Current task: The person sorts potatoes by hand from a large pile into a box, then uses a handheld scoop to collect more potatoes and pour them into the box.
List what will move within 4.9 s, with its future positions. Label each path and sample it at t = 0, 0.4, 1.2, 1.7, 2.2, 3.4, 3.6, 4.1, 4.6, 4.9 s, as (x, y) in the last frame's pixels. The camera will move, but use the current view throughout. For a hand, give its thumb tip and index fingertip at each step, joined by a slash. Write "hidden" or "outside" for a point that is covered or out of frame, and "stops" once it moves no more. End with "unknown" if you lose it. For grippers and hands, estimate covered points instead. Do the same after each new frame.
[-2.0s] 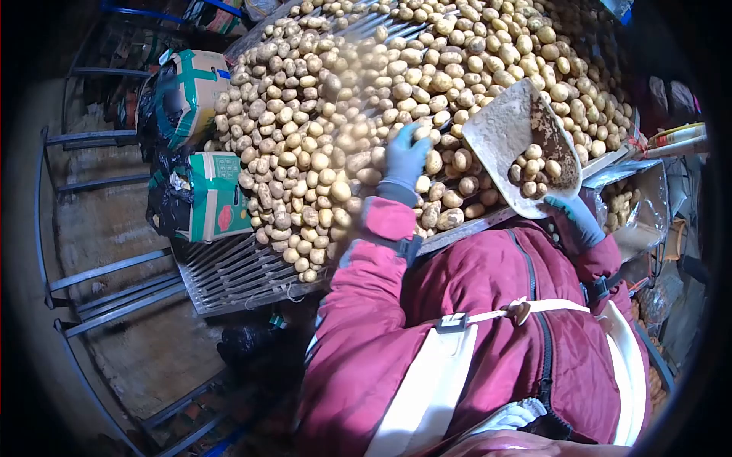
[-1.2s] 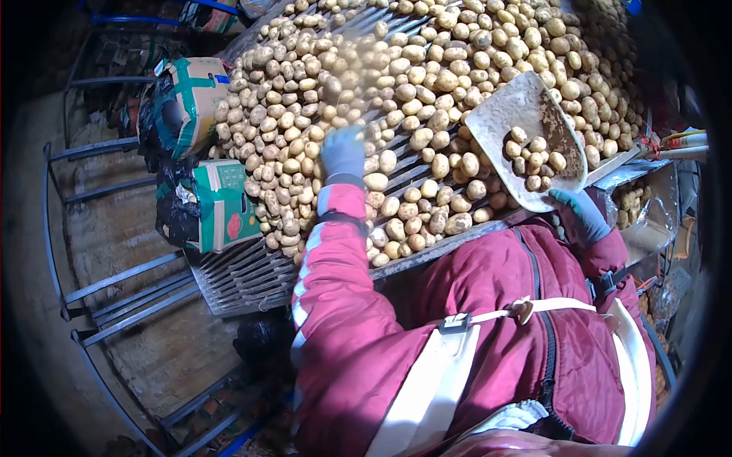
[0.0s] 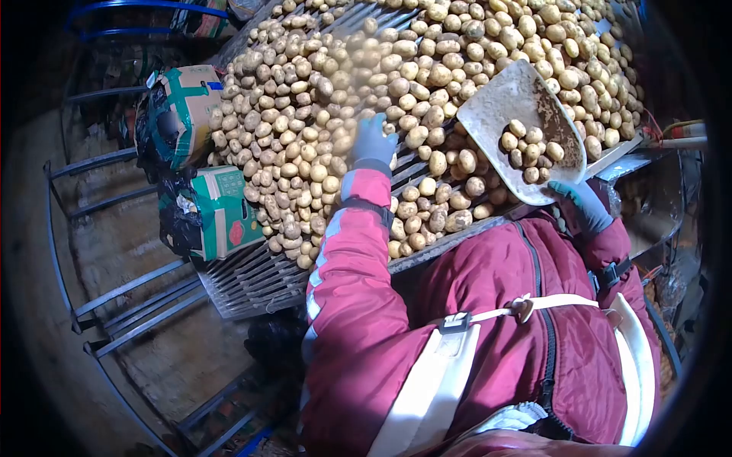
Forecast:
dirty white scoop: (523, 131) (523, 131) (524, 128) (523, 129) (523, 129) (519, 130) (520, 128) (521, 128) (514, 130) (507, 124)
left hand: (395, 135)/(383, 115) (402, 123)/(392, 111) (393, 119)/(390, 111) (373, 103)/(364, 95) (373, 129)/(373, 118) (414, 167)/(384, 146) (413, 159)/(402, 147) (405, 146)/(401, 132) (432, 127)/(430, 116) (334, 187)/(316, 180)

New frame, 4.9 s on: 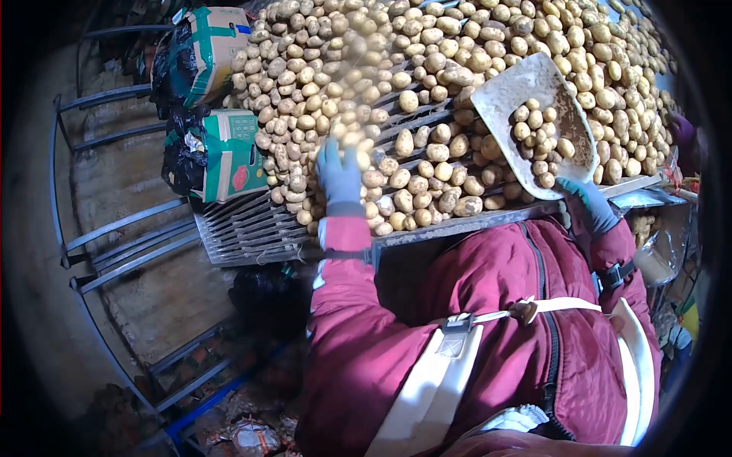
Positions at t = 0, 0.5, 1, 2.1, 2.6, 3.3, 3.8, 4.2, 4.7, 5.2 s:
dirty white scoop: (535, 125) (537, 111) (519, 110) (513, 120) (514, 120) (519, 113) (503, 119) stops
round yellow potato: hidden hidden hidden (343, 183) (358, 168) hidden hidden hidden hidden hidden
left hand: (353, 147)/(335, 137) (469, 140)/(438, 107) (370, 174)/(363, 164) (330, 182)/(310, 178) (367, 172)/(346, 162) (412, 120)/(390, 105) (354, 157)/(347, 148) (360, 160)/(353, 146) (412, 159)/(392, 134) (343, 181)/(340, 175)
right hand: (559, 185)/(547, 181) (560, 175)/(552, 184) (553, 163)/(548, 182) (545, 170)/(541, 190) (542, 173)/(544, 191) (542, 163)/(540, 174) (537, 170)/(532, 166) (536, 180)/(529, 178) (531, 182)/(523, 176) (539, 181)/(533, 179)

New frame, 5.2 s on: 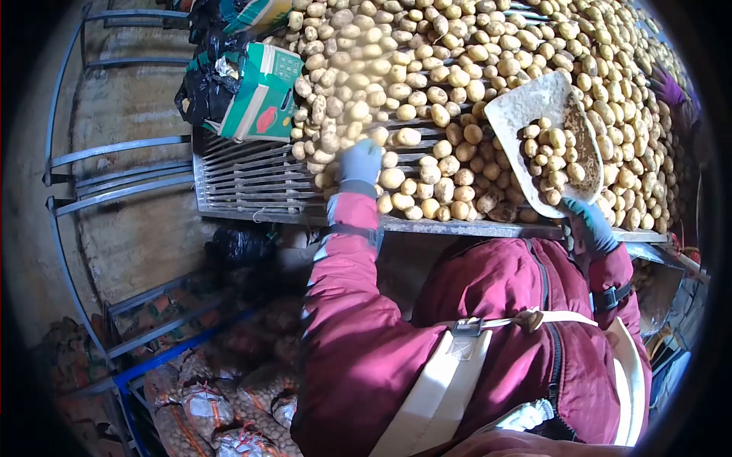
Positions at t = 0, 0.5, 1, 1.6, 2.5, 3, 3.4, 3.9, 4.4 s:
dirty white scoop: (544, 141) (549, 139) (540, 143) (545, 146) (589, 147) (616, 142) (611, 117) (603, 125) (589, 125)
left hand: (379, 153)/(375, 146) (387, 127)/(383, 121) (414, 111)/(407, 99) (414, 101)/(401, 95) (476, 17)/(447, 1) (540, 48)/(528, 21) (585, 70)/(577, 38) (491, 15)/(496, 6) (501, 5)/(500, 4)
right hand: (567, 203)/(560, 199) (570, 202)/(564, 190) (561, 206)/(553, 207) (566, 207)/(556, 201) (592, 209)/(588, 195) (618, 200)/(614, 180) (617, 173)/(612, 156) (608, 178)/(602, 166) (599, 178)/(592, 167)

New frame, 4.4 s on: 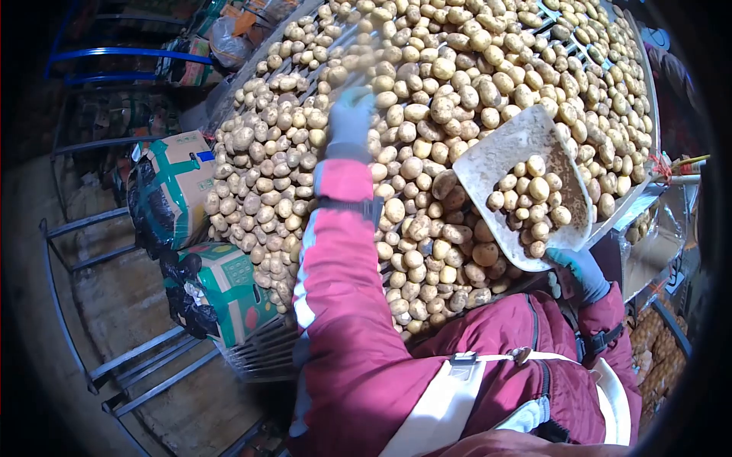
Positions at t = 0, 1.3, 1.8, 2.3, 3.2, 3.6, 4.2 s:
dirty white scoop: (524, 186) (515, 176) (517, 179) (517, 179) (516, 179) (523, 180) (546, 194)
left hand: (372, 95)/(371, 90) (408, 97)/(401, 76) (373, 48)/(376, 40) (374, 68)/(380, 57) (356, 163)/(333, 150) (452, 165)/(433, 134) (377, 153)/(377, 136)
right hand: (552, 248)/(543, 231) (543, 237)/(537, 221) (545, 239)/(538, 233) (545, 236)/(539, 221) (543, 240)/(532, 228) (541, 248)/(531, 238) (561, 255)/(550, 245)

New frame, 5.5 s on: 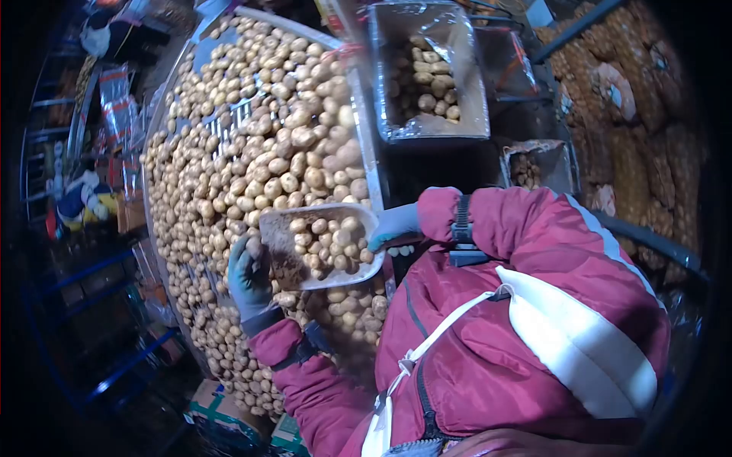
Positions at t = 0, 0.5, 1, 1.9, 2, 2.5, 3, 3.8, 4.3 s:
dirty white scoop: (321, 246) (313, 239) (324, 240) (270, 256) (272, 257) (276, 250) (273, 253) (291, 249) (291, 248)
dark brown potato: (254, 246) (544, 151) hidden hidden hidden hidden hidden hidden hidden
left hand: (242, 256)/(243, 239) (533, 158)/(527, 128) (281, 268)/(278, 253) (282, 321)/(270, 319) (263, 327)/(258, 324) (271, 288)/(249, 287) (256, 318)/(251, 313) (258, 306)/(258, 301) (242, 299)/(238, 292)
right hand: (387, 253)/(384, 251) (396, 246)/(386, 242) (371, 246)/(383, 250) (310, 268)/(322, 270) (318, 270)/(325, 273) (314, 258)/(320, 261) (310, 262)/(324, 269) (331, 260)/(334, 258) (333, 262)/(338, 259)

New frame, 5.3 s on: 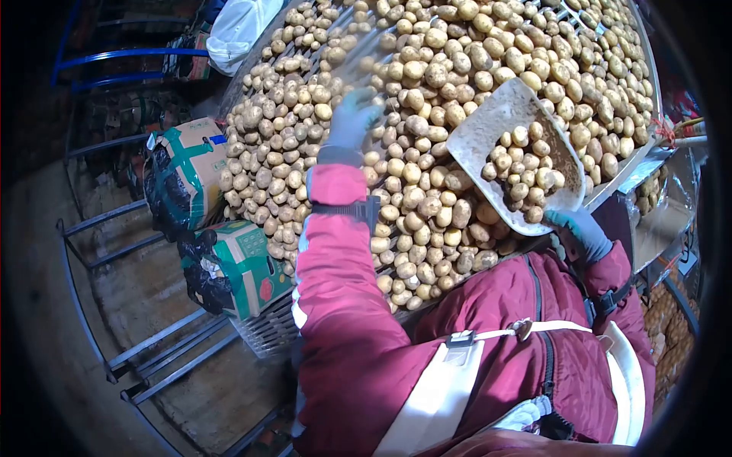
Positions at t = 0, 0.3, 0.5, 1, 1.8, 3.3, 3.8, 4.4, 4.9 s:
dirty white scoop: (517, 155) (514, 160) (517, 160) (517, 161) (514, 167) (514, 159) (517, 159) (559, 192) (572, 169)
light brown potato: hidden hidden hidden hidden hidden hidden (376, 101) (505, 139) (650, 234)
left hand: (381, 103)/(373, 87) (382, 125)/(376, 110) (399, 151)/(387, 138) (326, 154)/(338, 143) (437, 159)/(424, 137) (376, 104)/(375, 91) (379, 101)/(375, 92) (505, 143)/(501, 121) (649, 244)/(652, 226)
right hand: (547, 210)/(539, 198) (544, 210)/(538, 206) (544, 210)/(539, 212) (548, 215)/(542, 219) (544, 219)/(542, 225) (542, 216)/(532, 201) (546, 214)/(546, 224) (572, 236)/(566, 241) (568, 238)/(563, 220)

